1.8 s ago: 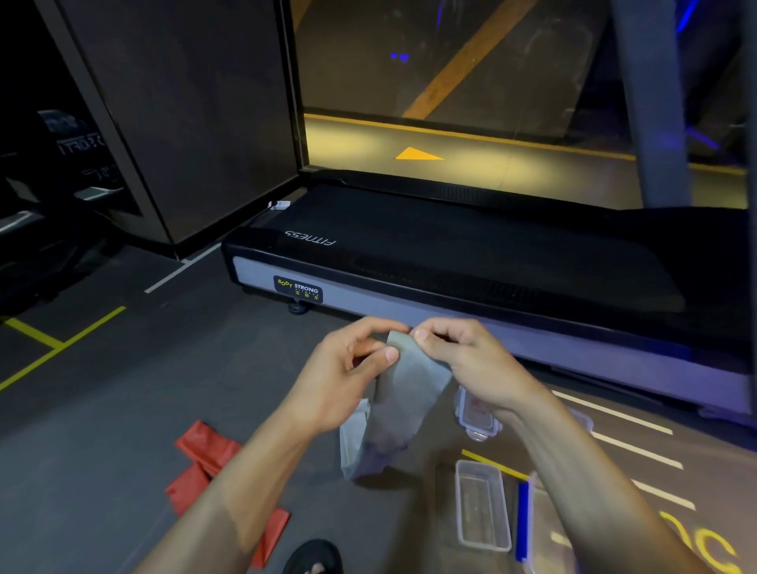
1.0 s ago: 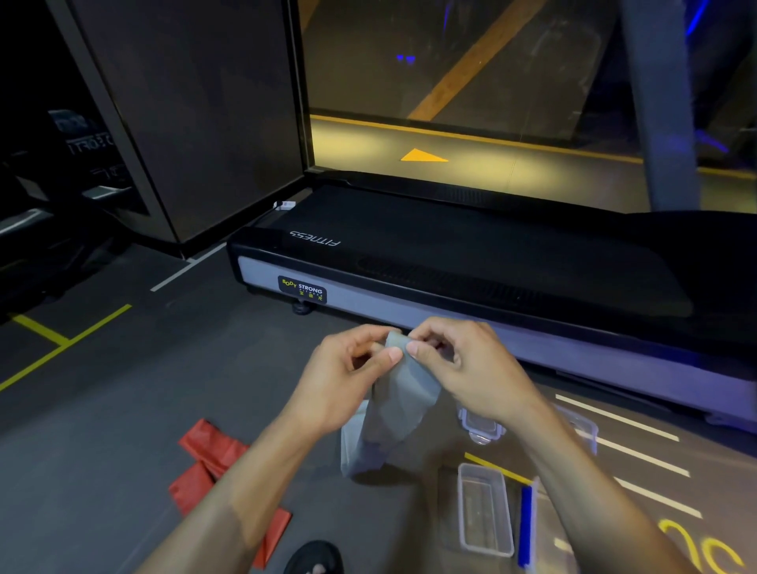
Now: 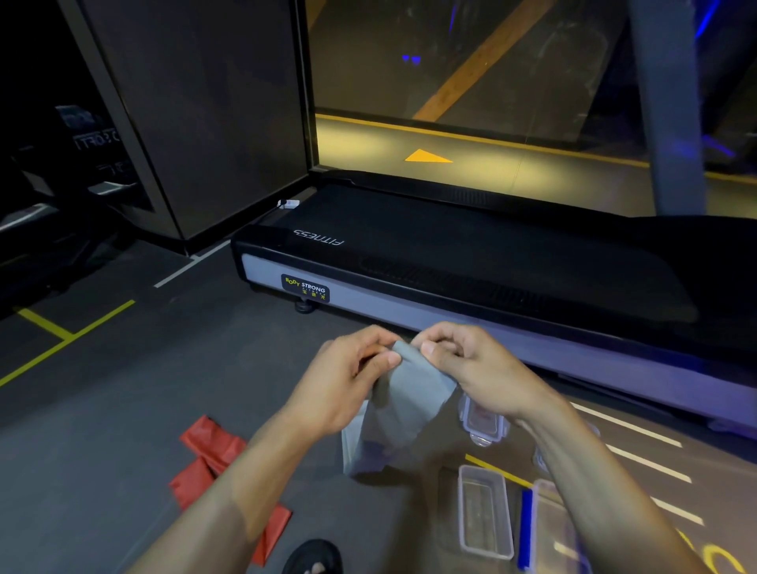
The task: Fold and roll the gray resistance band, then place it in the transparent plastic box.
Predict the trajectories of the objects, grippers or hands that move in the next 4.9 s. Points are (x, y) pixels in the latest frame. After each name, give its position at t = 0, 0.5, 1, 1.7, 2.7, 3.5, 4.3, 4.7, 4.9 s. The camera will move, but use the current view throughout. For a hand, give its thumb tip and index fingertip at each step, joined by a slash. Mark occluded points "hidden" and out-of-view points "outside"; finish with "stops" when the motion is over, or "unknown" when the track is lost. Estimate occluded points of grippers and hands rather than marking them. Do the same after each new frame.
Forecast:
left hand: (396, 356)/(406, 353) (395, 352)/(406, 346) (395, 353)/(403, 364) (394, 352)/(404, 349) (398, 342)/(401, 355) (396, 336)/(394, 355) (398, 347)/(409, 348) stops
right hand: (417, 345)/(412, 357) (408, 353)/(415, 346) (420, 341)/(424, 346) (410, 339)/(410, 350) (413, 342)/(412, 343) (401, 357)/(407, 363) (412, 330)/(415, 321) (415, 329)/(421, 321) (415, 332)/(420, 326)

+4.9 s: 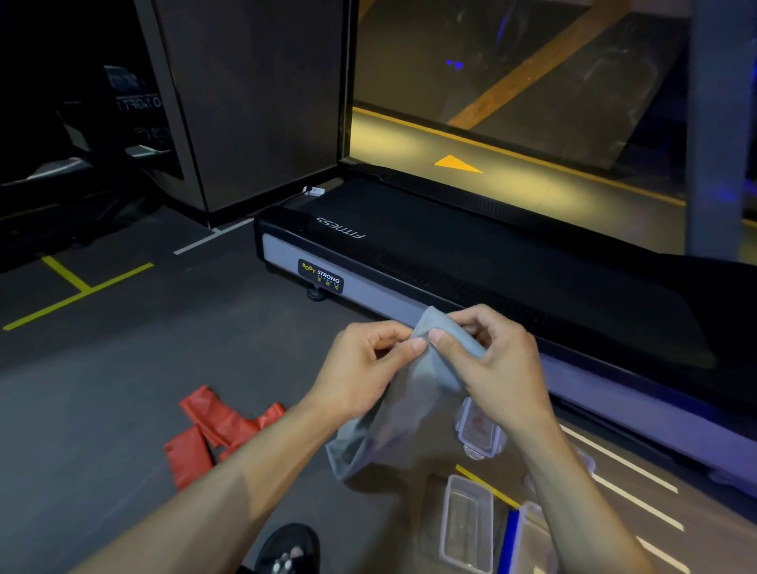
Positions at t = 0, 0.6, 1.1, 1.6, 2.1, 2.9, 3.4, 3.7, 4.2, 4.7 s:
left hand: (421, 341)/(425, 348) (418, 327)/(427, 325) (416, 327)/(419, 338) (418, 337)/(428, 347) (420, 332)/(415, 342) (414, 341)/(427, 314) (419, 337)/(407, 356) (419, 354)/(424, 362) (420, 338)/(419, 350) (421, 342)/(416, 351)
right hand: (435, 333)/(441, 327) (444, 323)/(444, 358) (423, 343)/(426, 341) (437, 336)/(440, 336) (429, 345)/(418, 352) (440, 337)/(434, 346) (424, 346)/(420, 351) (435, 340)/(439, 344) (442, 333)/(437, 357) (423, 350)/(419, 364)

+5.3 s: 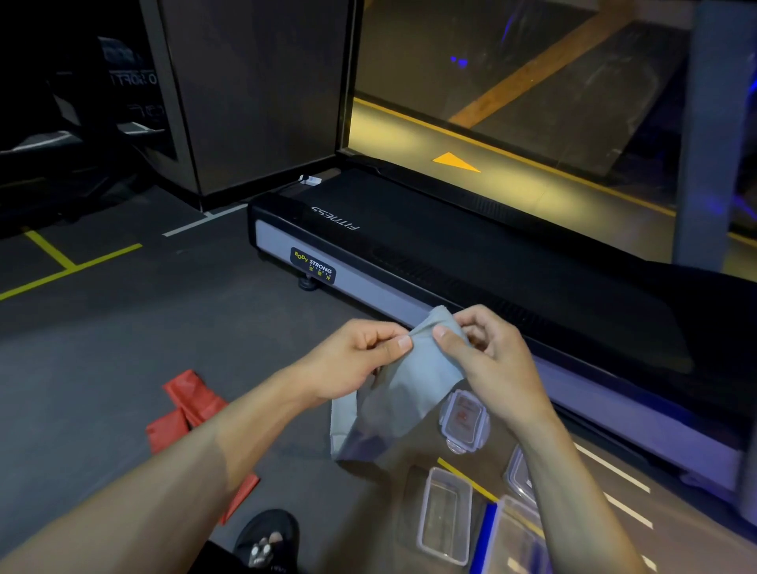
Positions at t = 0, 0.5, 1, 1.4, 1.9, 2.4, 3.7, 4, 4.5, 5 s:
left hand: (411, 340)/(412, 365) (417, 332)/(429, 306) (421, 326)/(418, 336) (414, 341)/(420, 363) (410, 333)/(426, 308) (413, 327)/(415, 336) (412, 334)/(416, 343) (403, 335)/(416, 320) (404, 335)/(407, 335) (411, 338)/(410, 356)
right hand: (436, 326)/(442, 334) (430, 321)/(425, 357) (412, 348)/(419, 347) (437, 330)/(445, 330) (441, 316)/(439, 352) (416, 345)/(418, 342) (432, 327)/(438, 346) (433, 326)/(434, 349) (408, 338)/(413, 361) (426, 326)/(434, 324)

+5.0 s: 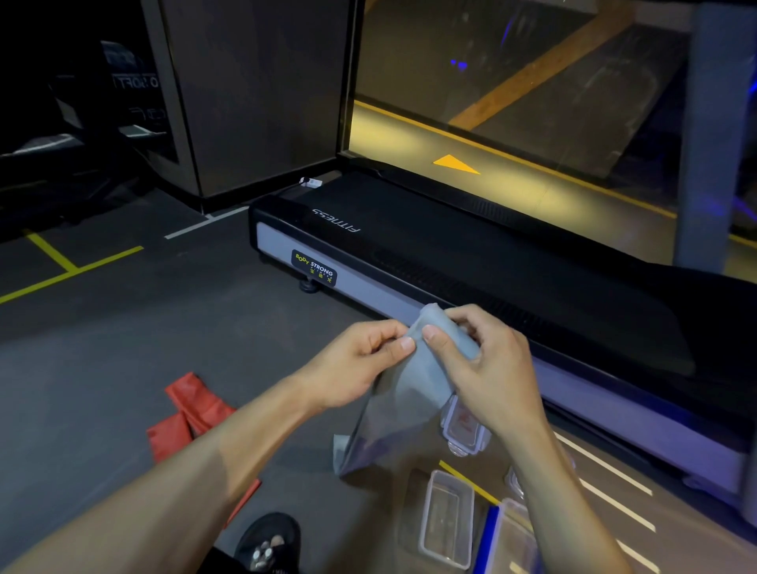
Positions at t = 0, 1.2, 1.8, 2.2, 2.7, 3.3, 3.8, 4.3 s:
gray resistance band: (403, 389) (398, 394) (407, 392) (397, 399) (408, 388) (402, 396) (395, 402) (406, 398)
left hand: (413, 341)/(413, 358) (419, 329)/(419, 337) (414, 331)/(427, 304) (409, 339)/(412, 338) (409, 343)/(420, 352) (414, 337)/(432, 300) (411, 336)/(419, 336) (414, 339)/(419, 353)
right hand: (429, 329)/(436, 327) (428, 324)/(430, 336) (439, 312)/(427, 342) (417, 347)/(414, 351) (447, 321)/(444, 316) (441, 327)/(434, 353) (416, 350)/(426, 347) (445, 331)/(451, 333)

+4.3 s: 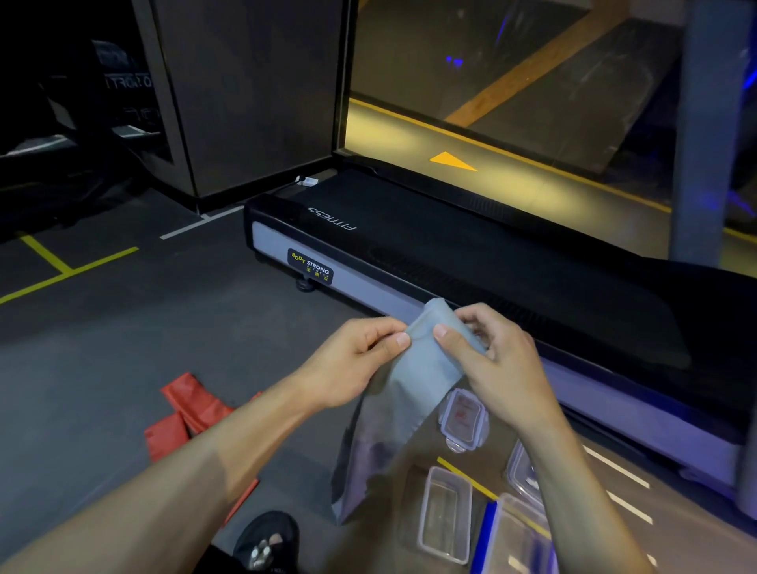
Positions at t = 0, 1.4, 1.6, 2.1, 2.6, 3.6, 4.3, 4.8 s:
gray resistance band: (400, 394) (404, 402) (409, 394) (422, 389) (426, 391) (416, 384) (427, 367) (418, 374)
left hand: (407, 334)/(413, 349) (412, 332)/(422, 322) (416, 339)/(427, 328) (422, 339)/(427, 354) (420, 351)/(415, 349) (406, 331)/(417, 316) (416, 336)/(429, 334) (427, 307)/(426, 334)
right hand: (438, 327)/(444, 328) (428, 319)/(432, 323) (427, 319)/(436, 324) (436, 315)/(449, 313) (441, 301)/(460, 300) (442, 288)/(463, 286) (446, 292)/(450, 305) (455, 295)/(465, 315)

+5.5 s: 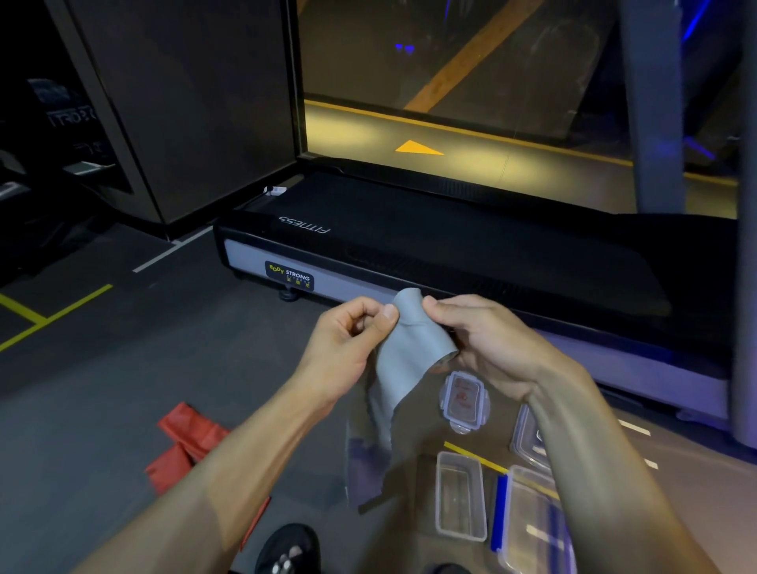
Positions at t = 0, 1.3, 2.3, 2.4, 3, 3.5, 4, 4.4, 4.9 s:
gray resistance band: (392, 379) (377, 376) (395, 386) (399, 381) (387, 392) (393, 394) (389, 389) (380, 389) (386, 394)
left hand: (401, 306)/(395, 328) (378, 315)/(375, 327) (389, 334)/(399, 320) (390, 340)/(403, 334) (388, 327)/(392, 293) (386, 318)/(392, 319) (383, 334)/(393, 341) (382, 327)/(393, 296) (383, 322)/(390, 326)
right hand: (421, 301)/(402, 327) (391, 289)/(399, 317) (391, 310)/(401, 309) (393, 310)/(405, 307) (404, 301)/(412, 331) (385, 322)/(395, 314) (400, 309)/(409, 304) (392, 304)/(382, 324) (387, 301)/(393, 309)

